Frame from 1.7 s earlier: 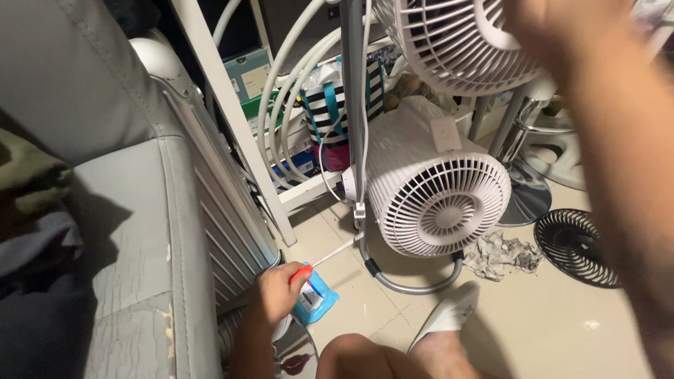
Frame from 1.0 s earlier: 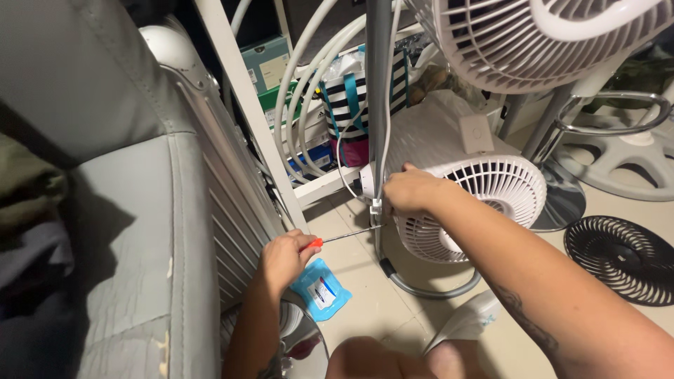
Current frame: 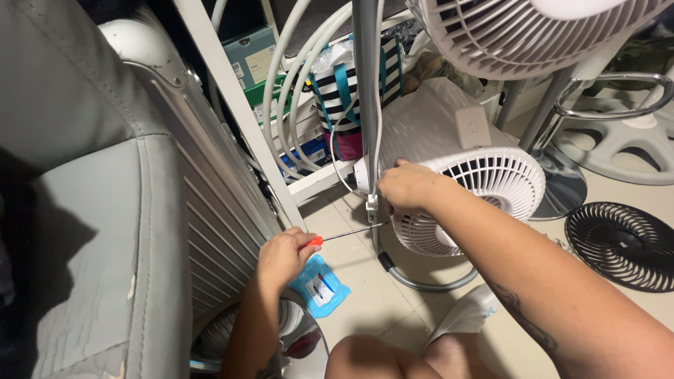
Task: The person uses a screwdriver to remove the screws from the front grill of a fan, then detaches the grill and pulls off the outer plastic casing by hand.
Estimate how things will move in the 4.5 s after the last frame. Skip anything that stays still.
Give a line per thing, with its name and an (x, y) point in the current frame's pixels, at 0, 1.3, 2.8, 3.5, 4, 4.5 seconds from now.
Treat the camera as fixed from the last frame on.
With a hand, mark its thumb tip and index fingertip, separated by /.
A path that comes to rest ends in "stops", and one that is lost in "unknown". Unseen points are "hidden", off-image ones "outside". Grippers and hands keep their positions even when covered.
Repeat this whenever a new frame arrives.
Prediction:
left hand: (317, 246)/(316, 239) (317, 245)/(315, 239) (314, 247)/(307, 240) (293, 229)/(289, 255) (290, 232)/(289, 223) (288, 234)/(287, 226)
right hand: (402, 220)/(395, 213) (401, 222)/(394, 214) (361, 255)/(356, 260) (372, 224)/(363, 224) (375, 220)/(372, 222) (375, 218)/(371, 218)

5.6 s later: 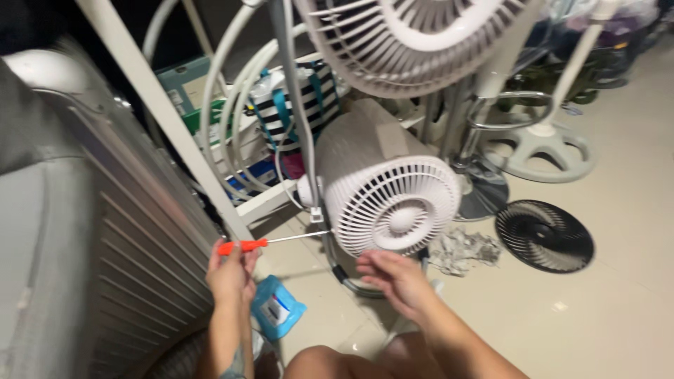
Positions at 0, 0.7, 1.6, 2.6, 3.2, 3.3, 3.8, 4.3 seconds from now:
left hand: (236, 246)/(223, 238) (231, 240)/(222, 242) (228, 254)/(222, 249) (242, 253)/(244, 249) (231, 236)/(239, 240) (230, 238)/(238, 239) (224, 245)/(228, 241) (230, 243)/(231, 235)
right hand: (378, 255)/(365, 254) (544, 303)/(530, 303) (544, 319)/(532, 321) (520, 321)/(514, 326) (519, 324)/(513, 328) (519, 324)/(513, 329) (456, 330)/(453, 326) (306, 239)/(306, 234)

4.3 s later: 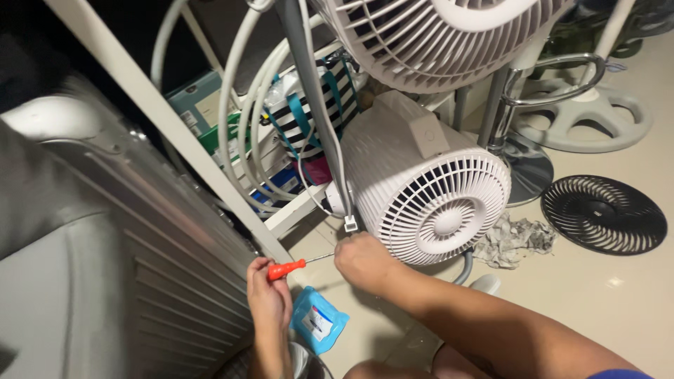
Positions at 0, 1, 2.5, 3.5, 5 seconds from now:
orange-handled screwdriver: (310, 261) (307, 265) (311, 269) (312, 272) (465, 304)
left hand: (265, 267)/(265, 258) (261, 275)/(263, 267) (265, 268)/(273, 273) (285, 285)/(291, 276) (455, 344)/(442, 304)
right hand: (347, 259)/(346, 253) (344, 272)/(345, 266) (334, 273)/(331, 267) (331, 273)/(330, 269) (463, 299)/(450, 300)

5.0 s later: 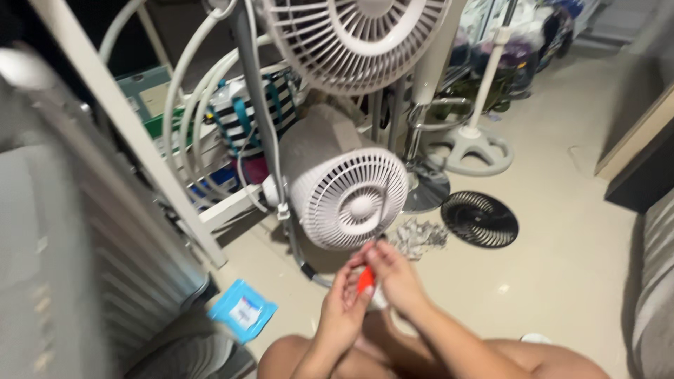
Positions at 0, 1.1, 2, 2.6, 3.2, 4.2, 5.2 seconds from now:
orange-handled screwdriver: (373, 258) (456, 244) (414, 254) (410, 262) (416, 276) (369, 285) (368, 287)
left hand: (366, 290)/(358, 261) (334, 253)/(348, 245) (358, 259)/(363, 256) (359, 255)/(364, 256) (359, 253)/(366, 250) (361, 260)/(355, 249) (362, 259)/(359, 252)
right hand: (371, 252)/(362, 254) (451, 243)/(440, 243) (410, 255)/(403, 256) (406, 262)/(399, 263) (417, 276)/(407, 280) (369, 289)/(367, 290) (369, 291)/(366, 295)

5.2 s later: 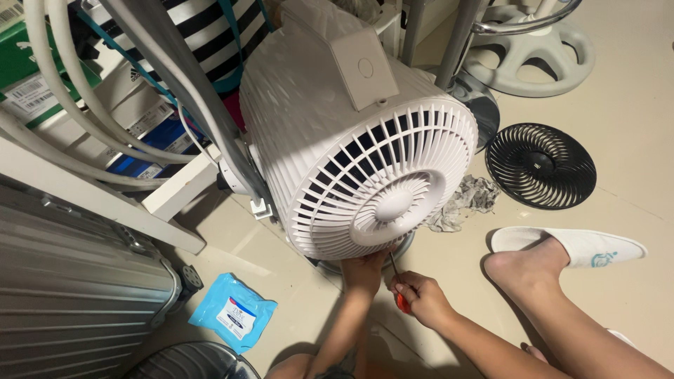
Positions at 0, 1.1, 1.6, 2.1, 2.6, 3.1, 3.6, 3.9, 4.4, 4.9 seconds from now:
right hand: (398, 284)/(393, 287) (401, 278)/(397, 274) (402, 269)/(398, 266) (398, 267)/(396, 264) (394, 261)/(388, 269) (394, 262)/(386, 267) (398, 254)/(391, 265) (392, 257)/(382, 260) (395, 244)/(393, 257) (394, 259)/(385, 259)

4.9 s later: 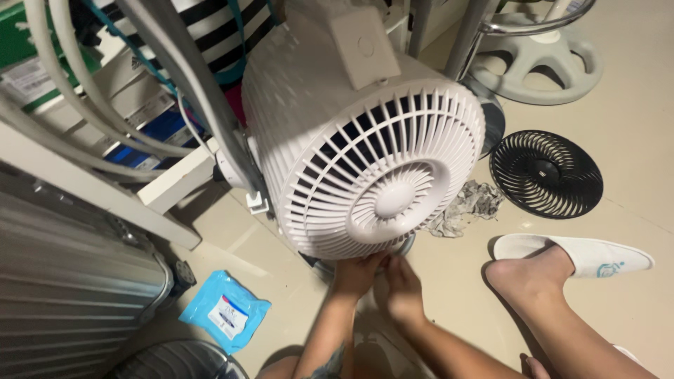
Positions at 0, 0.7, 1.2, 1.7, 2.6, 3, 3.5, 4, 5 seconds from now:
right hand: (392, 263)/(382, 264) (389, 258)/(381, 264) (398, 251)/(387, 260) (390, 262)/(380, 260) (389, 261)/(375, 267) (389, 258)/(386, 265) (389, 261)/(385, 270) (382, 265)/(386, 259) (397, 251)/(388, 268)

